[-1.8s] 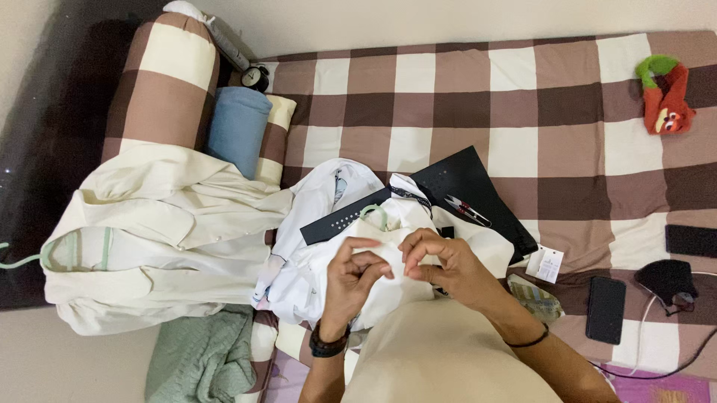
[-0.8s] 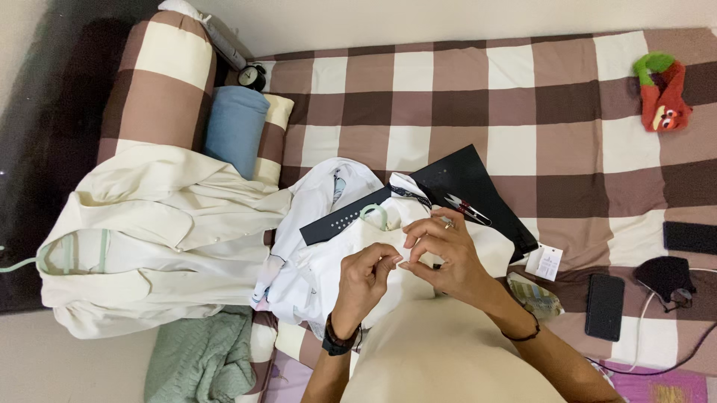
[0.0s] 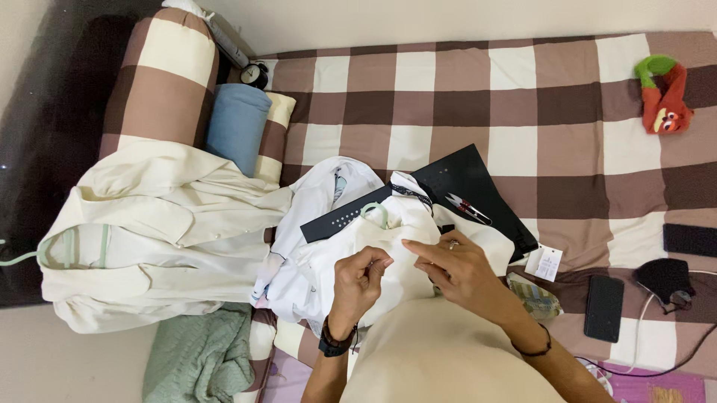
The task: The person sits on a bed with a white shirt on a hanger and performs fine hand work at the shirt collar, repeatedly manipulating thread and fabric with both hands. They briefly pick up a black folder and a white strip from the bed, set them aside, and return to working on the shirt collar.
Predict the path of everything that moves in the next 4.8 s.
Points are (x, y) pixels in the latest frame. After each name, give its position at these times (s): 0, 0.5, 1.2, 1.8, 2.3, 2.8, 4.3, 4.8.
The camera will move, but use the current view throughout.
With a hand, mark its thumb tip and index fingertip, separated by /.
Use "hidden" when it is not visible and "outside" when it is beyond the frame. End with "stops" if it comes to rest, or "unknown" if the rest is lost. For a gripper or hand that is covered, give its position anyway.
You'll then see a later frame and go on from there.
white shirt with dark patterned trim on a green hanger: (394, 249) (394, 249) (394, 249) (394, 249) (394, 249) (386, 254) (342, 242) (358, 254)
left hand: (388, 258)/(386, 259) (386, 253)/(385, 256) (384, 279)/(379, 278) (433, 305)/(428, 303) (400, 250)/(406, 261) (330, 223)/(335, 228) (343, 241)/(291, 224) (352, 250)/(305, 228)
right hand: (417, 268)/(406, 243) (426, 254)/(415, 228) (552, 199)/(545, 194) (513, 215)/(495, 210) (575, 226)/(596, 193) (461, 291)/(441, 281) (395, 242)/(392, 242) (398, 254)/(394, 251)

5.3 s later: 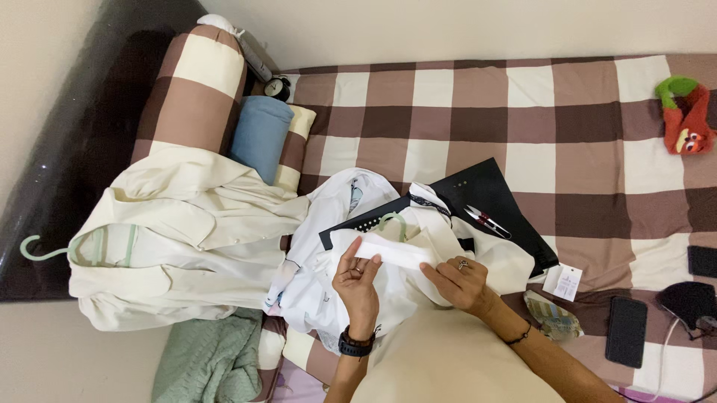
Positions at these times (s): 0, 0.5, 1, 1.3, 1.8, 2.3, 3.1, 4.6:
white shirt with dark patterned trim on a green hanger: (406, 263) (405, 264) (403, 264) (405, 268) (406, 265) (406, 261) (421, 257) (426, 249)
left hand: (380, 259)/(361, 239) (363, 258)/(340, 239) (364, 258)/(344, 241) (359, 261)/(334, 244) (362, 261)/(345, 244) (368, 273)/(352, 255) (368, 283)/(352, 265) (420, 271)/(426, 271)
right hand: (439, 267)/(426, 263) (437, 260)/(433, 256) (429, 258)/(438, 253) (437, 261)/(438, 256) (440, 269)/(445, 251) (428, 254)/(444, 264) (445, 237)/(450, 217) (430, 273)/(430, 262)

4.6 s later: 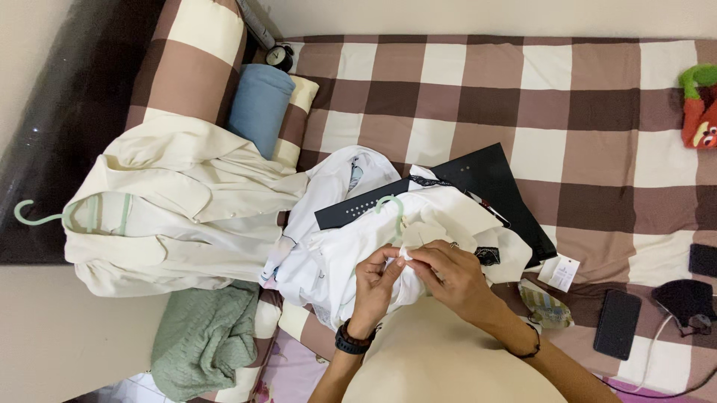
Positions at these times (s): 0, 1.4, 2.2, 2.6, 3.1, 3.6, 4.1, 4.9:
white shirt with dark patterned trim on a green hanger: (409, 237) (410, 238) (401, 241) (396, 241) (397, 240) (401, 243) (401, 244) (403, 250)
left hand: (404, 259)/(410, 259) (406, 262)/(407, 262) (400, 261)/(405, 259) (401, 266)/(403, 263) (400, 268)/(398, 260) (385, 270)/(387, 271) (389, 270)/(390, 277) (402, 279)/(400, 286)
right hand: (412, 263)/(412, 251) (417, 260)/(415, 251) (417, 254)/(418, 223) (407, 259)/(398, 233) (408, 261)/(408, 252) (420, 263)/(419, 266) (424, 267)/(422, 269) (426, 267)/(422, 264)

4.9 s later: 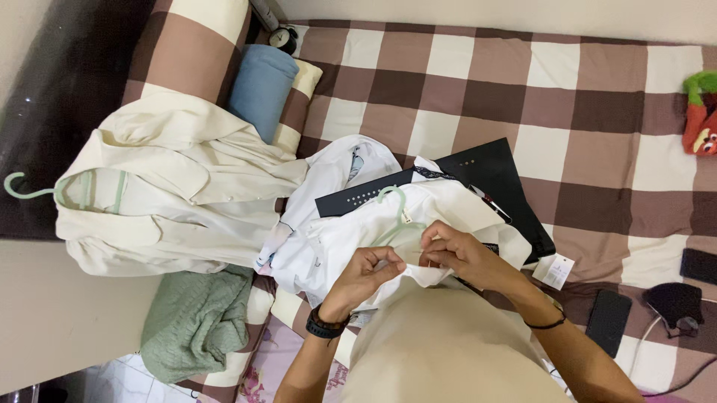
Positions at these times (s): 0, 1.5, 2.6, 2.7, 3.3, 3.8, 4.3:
left hand: (405, 265)/(403, 273) (412, 276)/(410, 273) (374, 234)/(371, 216) (374, 230)/(371, 214) (379, 229)/(370, 215) (376, 223)/(372, 213) (372, 227)/(375, 223)
right hand: (431, 255)/(427, 252) (426, 260)/(428, 262) (471, 207)/(471, 208) (470, 205)/(471, 207) (480, 209)/(479, 209) (418, 229)/(415, 217) (430, 227)/(428, 225)

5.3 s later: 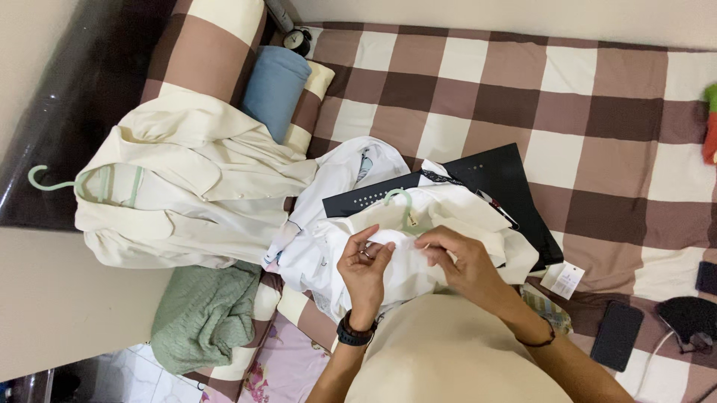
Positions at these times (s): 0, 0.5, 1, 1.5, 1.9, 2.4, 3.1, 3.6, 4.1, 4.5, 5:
white shirt with dark patterned trim on a green hanger: (412, 241) (410, 240) (409, 239) (419, 240) (428, 240) (430, 238) (422, 231) stops
left hand: (392, 247)/(378, 229) (396, 253)/(373, 225) (396, 260)/(399, 241) (407, 271)/(411, 262) (423, 289)/(414, 284) (430, 293)/(428, 265) (426, 277)/(406, 236) (420, 272)/(400, 238) stops
right hand: (424, 251)/(416, 242) (417, 255)/(416, 249) (419, 254)/(421, 253) (427, 265)/(430, 266) (435, 288)/(438, 286) (440, 287)/(442, 284) (433, 275)/(439, 274) (424, 269)/(429, 269) (425, 263)/(429, 264) (418, 268)/(423, 269) (417, 267)/(422, 267)

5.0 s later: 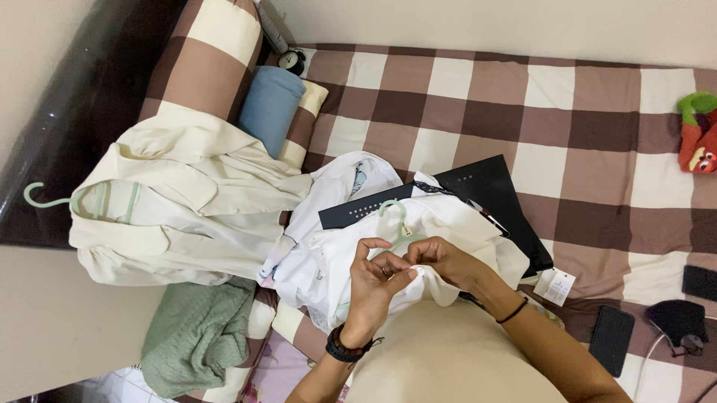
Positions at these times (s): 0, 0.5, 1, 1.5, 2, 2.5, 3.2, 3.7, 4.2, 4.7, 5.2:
white shirt with dark patterned trim on a green hanger: (410, 237) (411, 234) (409, 239) (409, 240) (406, 242) (405, 241) (407, 254) (405, 255) (404, 249) (404, 246) (395, 245)
sewing needle with white thread: hidden hidden (410, 259) (406, 262) (410, 247) (406, 256) (560, 230) (419, 252) (401, 256) (396, 258) (384, 258)
left hand: (414, 272)/(391, 246) (414, 271)/(392, 255) (407, 266)/(386, 258) (405, 268)/(385, 261) (405, 262)/(404, 267) (402, 263)/(403, 264) (371, 249)/(369, 247) (386, 250)/(385, 245) (387, 253)/(385, 246) (386, 263)/(387, 254) (377, 265)/(379, 263)
right hand: (410, 272)/(414, 271) (416, 267)/(418, 264) (420, 263)/(420, 258) (411, 263)/(412, 262) (419, 245)/(420, 247) (409, 257)/(410, 256) (636, 209)/(633, 226) (427, 258)/(426, 255) (411, 261)/(407, 256) (404, 268)/(403, 265) (385, 266)/(384, 246)

